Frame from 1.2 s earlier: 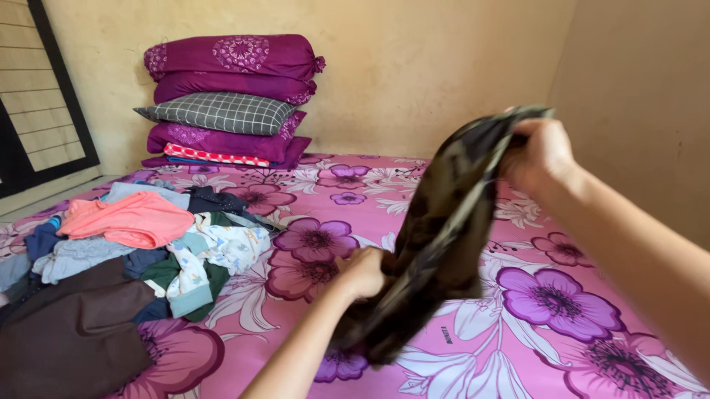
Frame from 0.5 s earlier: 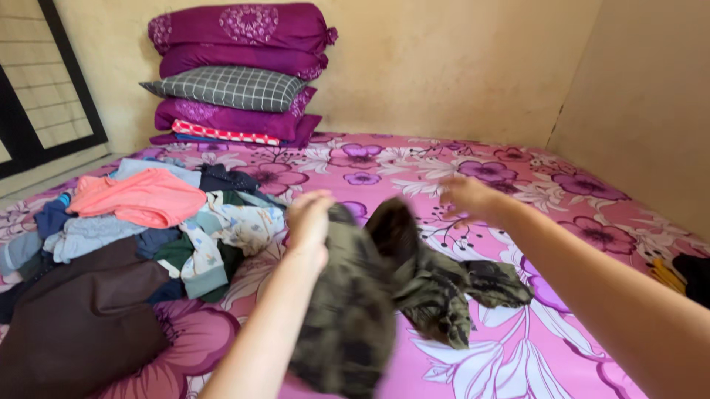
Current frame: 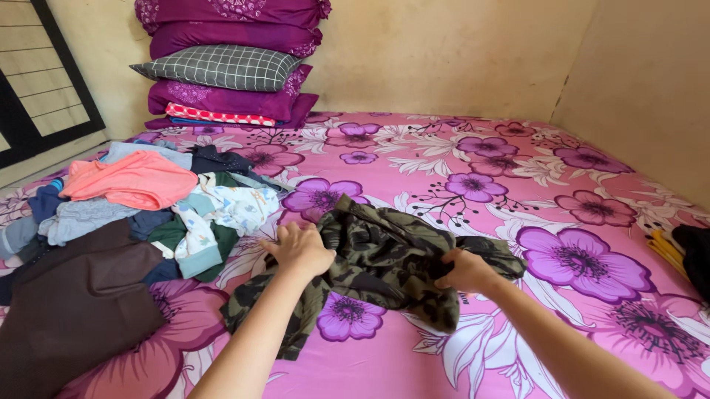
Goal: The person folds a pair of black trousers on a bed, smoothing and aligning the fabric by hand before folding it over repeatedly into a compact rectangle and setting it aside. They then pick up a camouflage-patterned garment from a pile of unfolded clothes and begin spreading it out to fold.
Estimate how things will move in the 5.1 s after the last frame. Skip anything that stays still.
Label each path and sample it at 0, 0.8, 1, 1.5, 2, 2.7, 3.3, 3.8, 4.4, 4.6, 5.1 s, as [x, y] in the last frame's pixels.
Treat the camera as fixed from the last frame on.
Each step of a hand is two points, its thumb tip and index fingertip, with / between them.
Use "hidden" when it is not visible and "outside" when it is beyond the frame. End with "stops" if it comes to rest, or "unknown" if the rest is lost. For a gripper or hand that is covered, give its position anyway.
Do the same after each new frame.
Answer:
camouflage trousers: [372, 264] [389, 272] [389, 272] [407, 256] [429, 238] [419, 265] [400, 273] [395, 269] [407, 261] [403, 267] [368, 256]
left hand: [333, 257]/[311, 233] [431, 234]/[422, 223] [442, 243]/[435, 237] [425, 231]/[415, 212] [397, 195]/[393, 189] [355, 173]/[351, 161] [430, 177]/[419, 173] [400, 173]/[410, 164] [382, 184]/[383, 173] [420, 199]/[417, 169] [370, 157]/[371, 159]
right hand: [438, 284]/[446, 260] [459, 250]/[456, 241] [468, 236]/[460, 230] [494, 216]/[476, 211] [591, 148]/[592, 135] [502, 190]/[505, 190] [430, 177]/[419, 176] [442, 198]/[417, 206] [443, 192]/[439, 177] [427, 197]/[427, 161] [397, 278]/[389, 255]

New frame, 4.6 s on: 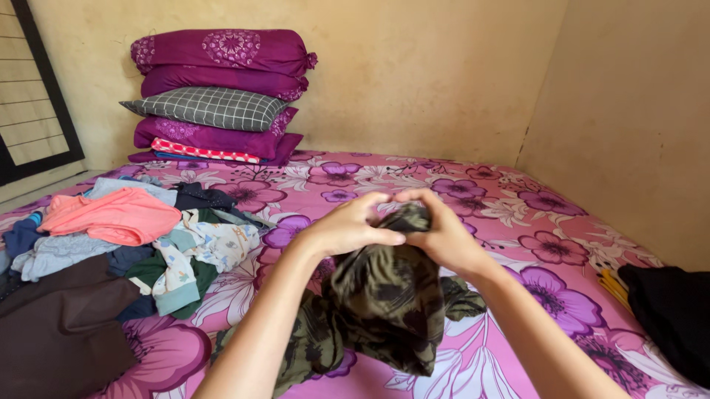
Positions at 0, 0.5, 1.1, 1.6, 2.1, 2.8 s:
camouflage trousers: [377, 301] [346, 290] [427, 184] [347, 321] stops
left hand: [392, 238]/[390, 211] [348, 199]/[349, 200] [307, 166]/[303, 156] [231, 229]/[234, 219] [233, 231]/[237, 223] [221, 236]/[225, 227]
right hand: [399, 236]/[398, 203] [372, 312]/[366, 290] [517, 139]/[517, 133] [432, 284]/[428, 281] [462, 264]/[465, 260] [425, 229]/[429, 216]

